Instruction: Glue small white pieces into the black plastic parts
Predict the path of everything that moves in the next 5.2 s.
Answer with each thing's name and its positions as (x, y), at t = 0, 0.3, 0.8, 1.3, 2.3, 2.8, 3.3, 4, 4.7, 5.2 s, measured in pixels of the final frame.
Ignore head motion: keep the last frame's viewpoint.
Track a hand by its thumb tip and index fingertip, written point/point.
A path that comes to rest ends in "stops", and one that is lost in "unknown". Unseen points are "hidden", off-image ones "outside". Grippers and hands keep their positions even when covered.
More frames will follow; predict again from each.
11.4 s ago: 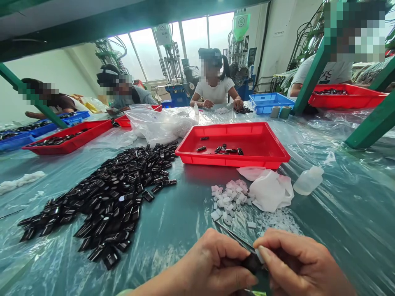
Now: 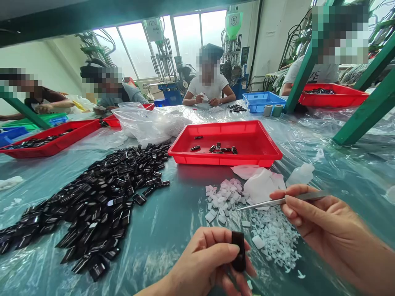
black plastic part: (238, 251) (238, 249) (240, 251) (250, 269) (255, 280) stops
metal tweezers: (295, 211) (287, 205) (279, 203) (278, 215) (271, 228) stops
left hand: (244, 247)/(252, 252) (241, 240)/(251, 248) (244, 242)/(253, 252) (253, 257)/(262, 272) (260, 265)/(267, 292) (259, 263)/(268, 290) (260, 264)/(268, 293) (261, 264)/outside (260, 265)/outside (261, 265)/outside

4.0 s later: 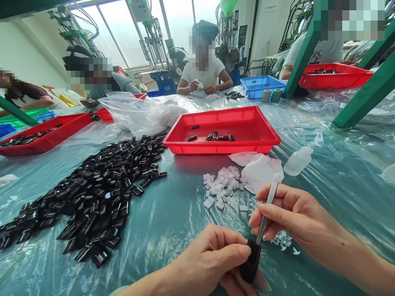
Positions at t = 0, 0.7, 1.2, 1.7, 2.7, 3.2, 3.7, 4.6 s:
black plastic part: (251, 261) (250, 261) (250, 262) (249, 260) (234, 230) (239, 240) (244, 250) (240, 242)
metal tweezers: (267, 212) (266, 212) (266, 213) (284, 193) hidden hidden (279, 201) (279, 201)
small white piece: (254, 225) (254, 225) (254, 225) (254, 225) (252, 220) (254, 229) (251, 243) (238, 235)
left hand: (256, 245)/(263, 274) (255, 246)/(261, 274) (256, 246)/(258, 274) (255, 249)/(261, 272) (247, 234)/(246, 244) unknown
right hand: (254, 201)/(255, 201) (254, 201)/(256, 202) (255, 202)/(256, 202) (276, 179)/(276, 180) (260, 223)/(259, 228) (256, 239)/(257, 235) (257, 244)/(257, 247) (255, 254)/(241, 244)

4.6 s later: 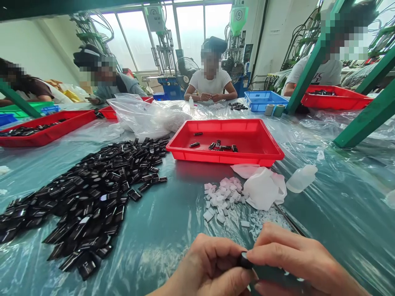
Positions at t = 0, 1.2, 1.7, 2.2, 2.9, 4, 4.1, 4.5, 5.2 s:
black plastic part: (245, 262) (243, 260) (243, 260) (243, 264) (239, 254) (247, 260) (248, 262) (250, 269) (250, 271)
small white piece: (246, 255) (245, 254) (245, 255) (245, 256) (237, 235) (247, 251) (249, 254) (249, 255) (250, 260)
left hand: (263, 274)/(265, 283) (264, 274)/(261, 283) (262, 273)/(241, 285) (257, 279)/(246, 294) (245, 243)/(252, 267) (265, 275)/(263, 283) (269, 278)/(266, 287) (269, 281)/(269, 292) (265, 284)/outside
right hand: (261, 278)/(247, 265) (253, 256)/(245, 257) unknown

